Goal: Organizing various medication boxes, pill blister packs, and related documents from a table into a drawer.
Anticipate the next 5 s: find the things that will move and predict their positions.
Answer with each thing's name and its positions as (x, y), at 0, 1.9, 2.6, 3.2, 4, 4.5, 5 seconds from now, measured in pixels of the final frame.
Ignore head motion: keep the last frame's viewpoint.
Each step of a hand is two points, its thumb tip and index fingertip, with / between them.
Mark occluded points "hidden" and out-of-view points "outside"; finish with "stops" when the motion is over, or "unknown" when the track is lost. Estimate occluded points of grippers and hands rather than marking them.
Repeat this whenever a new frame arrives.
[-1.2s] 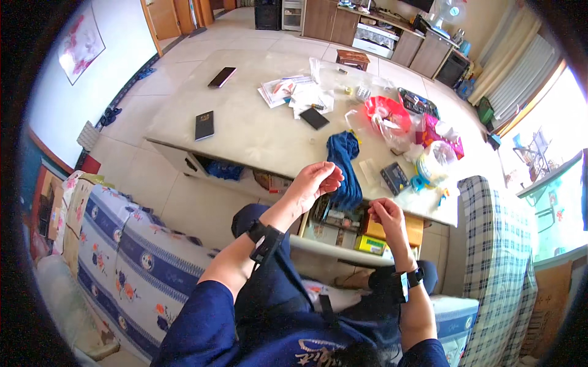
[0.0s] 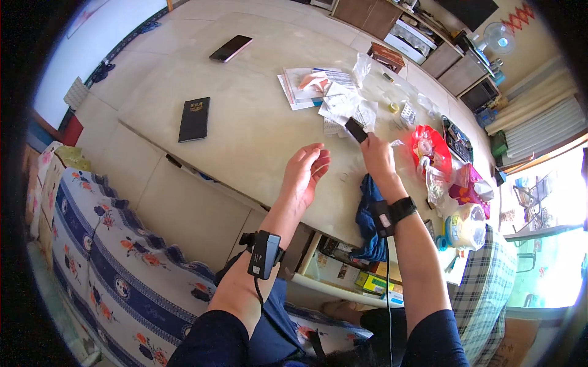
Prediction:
small square black wallet: (356, 130) (293, 138) (304, 135) stops
bunch of white printed leaflets: (347, 110) (351, 115) (346, 114) (340, 114) (336, 115) (343, 124) (350, 133)
left hand: (318, 150)/(322, 147) (289, 142)/(274, 133) (296, 144)/(282, 130) (296, 144)/(283, 129) (296, 143)/(284, 128) (300, 143)/(288, 127) (299, 143)/(289, 126)
right hand: (363, 140)/(368, 141) (365, 110)/(382, 101) (347, 111)/(357, 93) (344, 110)/(358, 99) (344, 118)/(353, 107) (337, 101)/(317, 95) (345, 123)/(335, 111)

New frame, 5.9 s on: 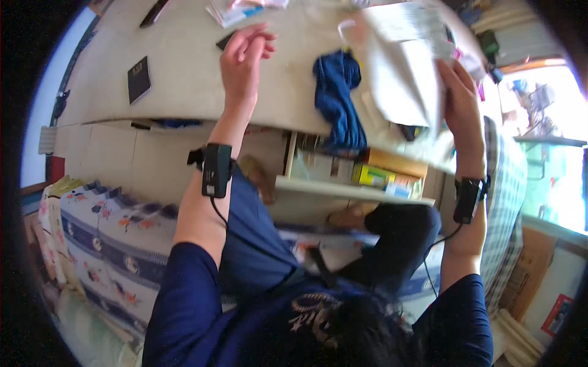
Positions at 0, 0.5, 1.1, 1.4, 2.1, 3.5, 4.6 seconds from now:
bunch of white printed leaflets: (404, 66) (419, 230) (405, 219) (412, 221) (417, 227) (356, 220) hidden
clear plastic packet: hidden hidden hidden hidden (309, 174) (303, 163) (307, 163)
left hand: (263, 41)/(270, 32) (304, 172)/(308, 171) (304, 187)/(306, 183) (300, 178)/(299, 176) (305, 181)/(299, 179) (301, 146)/(299, 144) (310, 145)/(310, 140)
right hand: (440, 68)/(432, 59) (419, 220)/(411, 208) (404, 208)/(399, 203) (411, 209)/(403, 199) (414, 210)/(404, 203) (373, 216)/(368, 200) (317, 171)/(309, 166)

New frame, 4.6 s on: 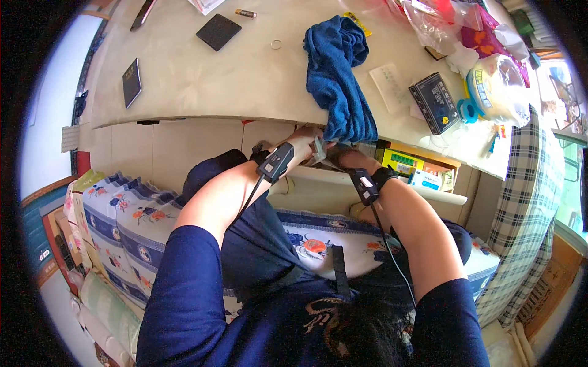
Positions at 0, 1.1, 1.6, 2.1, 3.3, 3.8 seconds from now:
left hand: (320, 129)/(321, 122) (327, 139)/(328, 136) (324, 140)/(321, 140) (325, 150)/(326, 147) (329, 146)/(328, 148) (317, 164)/(321, 161)
right hand: (332, 157)/(324, 150) (343, 156)/(342, 151) (362, 147)/(360, 145) (368, 145)/(362, 143) (345, 159)/(338, 157) (351, 166)/(351, 161)

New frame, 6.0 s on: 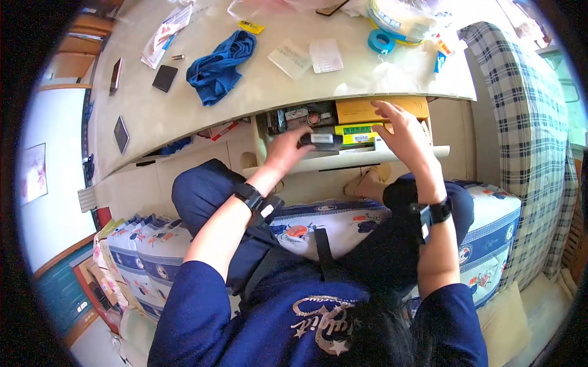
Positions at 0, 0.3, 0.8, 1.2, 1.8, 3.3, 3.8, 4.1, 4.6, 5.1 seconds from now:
dark navy medicine box: (321, 140) (344, 148) (321, 151) (342, 137) (356, 143) stops
yellow and red medicine box: hidden hidden hidden hidden hidden (285, 136) (326, 191) (316, 167) (317, 159) (317, 162)
left hand: (312, 145)/(308, 131) (332, 155)/(334, 141) (305, 153)/(306, 146) (331, 145)/(331, 129) (338, 141)/(334, 129) (271, 152)/(245, 139) (289, 180)/(267, 149) (284, 155)/(281, 136) (291, 157)/(297, 146) (310, 99)/(312, 98)
right hand: (375, 128)/(375, 103) (382, 133)/(380, 109) (383, 133)/(383, 113) (407, 115)/(405, 101) (419, 108)/(416, 99) (405, 90)/(400, 78) (330, 150)/(337, 123) (332, 140)/(332, 114) (355, 132)/(348, 110) (365, 128)/(362, 108)

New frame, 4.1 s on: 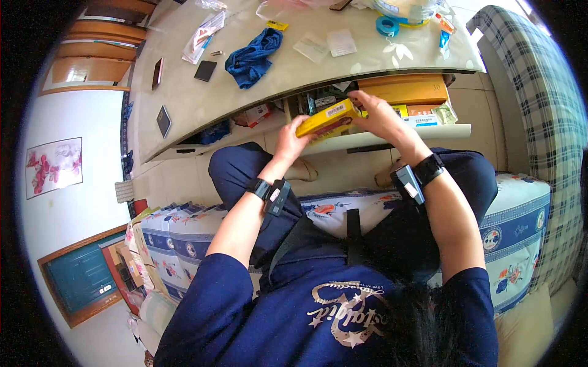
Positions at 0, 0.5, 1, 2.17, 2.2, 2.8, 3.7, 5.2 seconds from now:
yellow and red medicine box: (329, 120) (339, 135) (335, 138) stops
white and green medicine box: hidden hidden hidden (289, 171) (287, 173) (295, 179) (303, 179) (329, 128)
left hand: (314, 136)/(310, 120) (321, 142)/(327, 133) (336, 88)/(338, 88) (284, 174)/(276, 143) (280, 172)/(272, 141) (284, 174)/(269, 149) (303, 201)/(288, 154) (321, 135)/(310, 120)
right hand: (355, 119)/(353, 96) (371, 105)/(363, 86) (379, 100)/(376, 83) (312, 184)/(304, 143) (310, 186)/(301, 146) (312, 194)/(297, 157) (319, 188)/(312, 151) (348, 133)/(340, 111)

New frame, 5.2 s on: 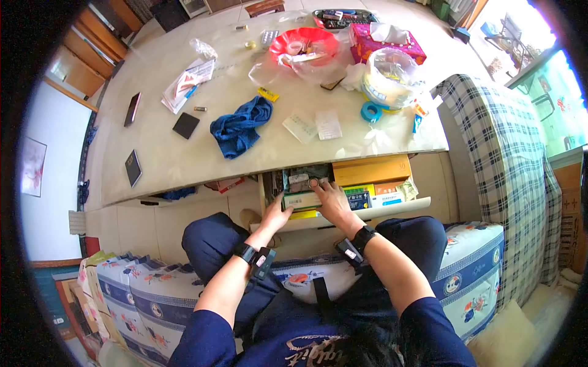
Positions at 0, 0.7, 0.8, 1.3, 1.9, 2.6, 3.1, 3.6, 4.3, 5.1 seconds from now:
blue and white ointment tube: (417, 123) (417, 123) (417, 123) (409, 123) (378, 185) (301, 184) stops
small orange and white tube: (420, 110) (420, 110) (420, 110) (420, 110) (420, 110) (420, 110) (423, 106) (439, 101) (317, 184) (312, 184)
left hand: (293, 207)/(281, 190) (294, 202)/(296, 193) (302, 204)/(304, 196) (332, 220)/(337, 211) (309, 227)/(312, 219) (304, 228)/(307, 221) (303, 232)/(308, 226) (310, 235)/(314, 229) (311, 226)/(314, 222) (315, 227)/(319, 221)
right hand: (319, 206)/(313, 185) (413, 161)/(413, 156) (425, 144)/(425, 140) (408, 131)/(415, 129) (385, 191)/(380, 186) (342, 195)/(337, 191) (416, 107)/(426, 101) (428, 103)/(430, 103) (319, 185)/(317, 176) (368, 123)/(370, 114)

